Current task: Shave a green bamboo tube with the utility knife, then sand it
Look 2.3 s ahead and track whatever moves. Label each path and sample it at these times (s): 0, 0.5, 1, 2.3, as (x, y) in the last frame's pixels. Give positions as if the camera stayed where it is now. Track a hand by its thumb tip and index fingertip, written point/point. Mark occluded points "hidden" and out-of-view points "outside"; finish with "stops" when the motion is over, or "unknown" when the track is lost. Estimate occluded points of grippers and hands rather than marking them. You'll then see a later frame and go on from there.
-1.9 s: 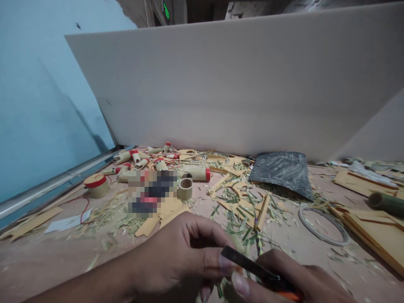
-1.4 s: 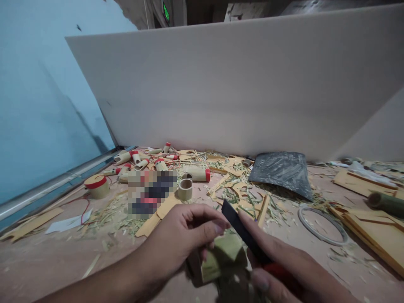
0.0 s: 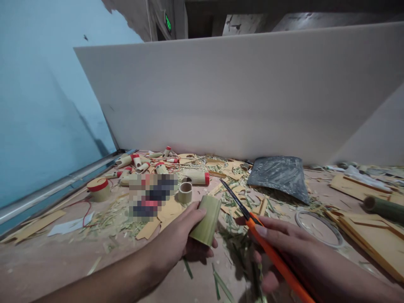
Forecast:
short green bamboo tube: (206, 221) (206, 230) (212, 229) (212, 234)
orange utility knife: (266, 244) (258, 232) (250, 255) (256, 235)
left hand: (211, 204)/(213, 211) (227, 233)/(220, 219) (242, 259)/(226, 233) (221, 236)/(210, 194)
right hand: (248, 226)/(243, 234) (256, 231)/(237, 215) (247, 265)/(230, 221) (274, 266)/(228, 230)

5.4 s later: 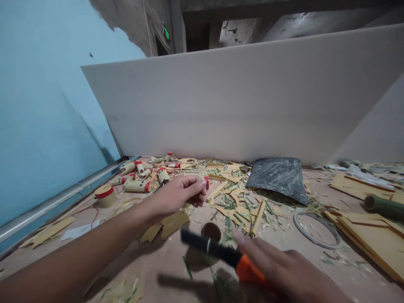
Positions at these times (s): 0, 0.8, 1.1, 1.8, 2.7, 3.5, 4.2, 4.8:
short green bamboo tube: (210, 239) (212, 241) (211, 249) (206, 229) (202, 227) (217, 247) (215, 254) (208, 242)
orange utility knife: (247, 268) (265, 241) (261, 240) (260, 243) (259, 248) (258, 241) stops
left hand: (212, 186)/(206, 196) (216, 228)/(222, 231) (217, 273)/(227, 245) (217, 264)/(214, 222) (204, 210)/(207, 208) (230, 259)/(212, 240) (223, 244)/(214, 244) (209, 222)/(220, 234)
right hand: (246, 275)/(226, 233) (247, 213)/(245, 249) (246, 214)/(247, 252) (243, 217)/(245, 253) (244, 217)/(242, 259) (231, 258)/(238, 237) (233, 257)/(234, 234) (256, 230)/(245, 226)

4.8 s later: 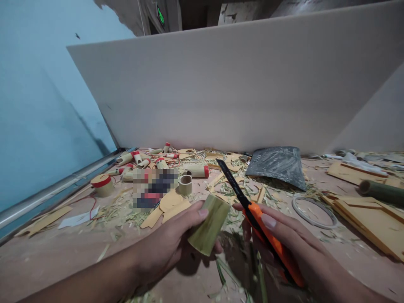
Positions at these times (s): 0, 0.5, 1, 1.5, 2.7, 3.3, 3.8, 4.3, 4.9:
short green bamboo tube: (209, 225) (202, 232) (198, 236) (204, 239) (206, 235) (208, 231) stops
orange utility knife: (260, 222) (256, 219) (250, 223) (245, 239) (246, 231) (243, 247) (246, 227) (251, 234) (253, 227)
left hand: (211, 205)/(221, 218) (213, 214)/(216, 222) (209, 205)/(211, 225) (230, 233)/(224, 226) (239, 246)/(222, 224) (243, 253)/(222, 230) (231, 220)/(218, 219) (227, 217)/(218, 221) (232, 237)/(217, 217)
right hand: (257, 211)/(245, 210) (248, 215)/(234, 212) (247, 220)/(232, 220) (240, 247)/(225, 229) (240, 236)/(232, 221) (234, 260)/(220, 236) (238, 231)/(237, 233) (244, 239)/(224, 201) (242, 229)/(231, 199)

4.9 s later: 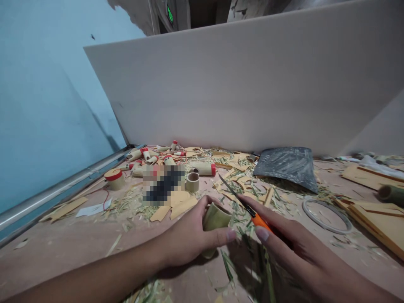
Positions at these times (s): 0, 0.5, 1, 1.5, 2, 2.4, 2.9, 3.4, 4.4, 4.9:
short green bamboo tube: (214, 227) (211, 228) (210, 230) (205, 235) (205, 231) (215, 228) (208, 239) (212, 235) (211, 229) (215, 222)
orange utility knife: (262, 226) (268, 229) (269, 230) (257, 221) (257, 222) (258, 219) (255, 224) (256, 231) (255, 226) (251, 242)
left hand: (241, 234)/(224, 214) (235, 220)/(226, 208) (237, 219)/(223, 214) (216, 192)/(221, 224) (220, 202)/(217, 217) (218, 198)/(228, 202) (223, 203)/(226, 214) (235, 220)/(227, 217) (243, 231)/(226, 221) (248, 256)/(228, 225)
right hand: (251, 226)/(239, 197) (254, 215)/(238, 205) (258, 214)/(249, 240) (249, 212)/(242, 226) (249, 215)/(238, 218) (250, 215)/(237, 215) (249, 220)/(234, 220) (245, 230)/(233, 233) (247, 236)/(239, 225) (242, 252)/(227, 222)

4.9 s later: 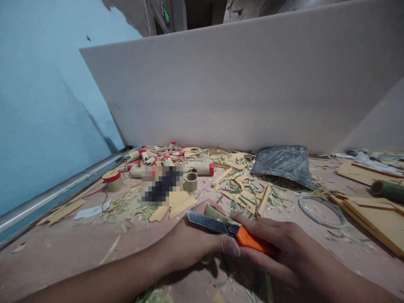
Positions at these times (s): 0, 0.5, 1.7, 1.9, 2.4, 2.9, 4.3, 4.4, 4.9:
short green bamboo tube: (213, 221) (212, 230) (222, 227) (217, 228) (212, 219) (207, 228) (213, 218) (214, 218) (211, 227)
orange utility knife: (249, 239) (250, 236) (268, 214) (257, 221) (249, 236) (250, 225) (249, 233) (248, 237) (252, 221)
left hand: (245, 252)/(226, 223) (247, 232)/(234, 227) (251, 257)/(231, 214) (247, 243)/(230, 222) (244, 243)/(221, 225) (239, 223)/(224, 220) (242, 246)/(224, 220) (243, 247)/(223, 221) (241, 222)/(227, 222)
right hand: (240, 249)/(225, 220) (241, 240)/(233, 211) (249, 221)/(250, 225) (242, 226)/(249, 237) (241, 245)/(228, 216) (245, 232)/(235, 214) (240, 243)/(230, 222) (239, 246)/(226, 222) (242, 226)/(244, 228)

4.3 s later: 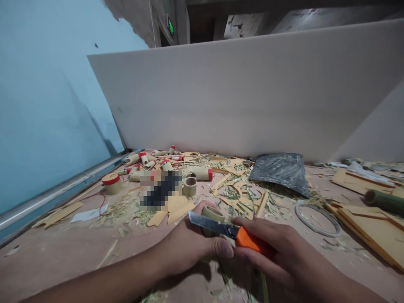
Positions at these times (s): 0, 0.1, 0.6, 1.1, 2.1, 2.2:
short green bamboo tube: (211, 224) (213, 224) (210, 232) (215, 226) (206, 210) (209, 204)
orange utility knife: (247, 240) (247, 244) (250, 227) (249, 244) (278, 197) (277, 213)
left hand: (240, 252)/(223, 226) (241, 254)/(222, 227) (239, 228)/(226, 228) (245, 263)/(225, 227) (204, 182)/(209, 196) (206, 183)/(208, 196)
right hand: (238, 250)/(228, 228) (237, 253)/(225, 228) (241, 233)/(242, 235) (237, 256)/(225, 230) (265, 196)/(259, 201) (267, 187)/(252, 203)

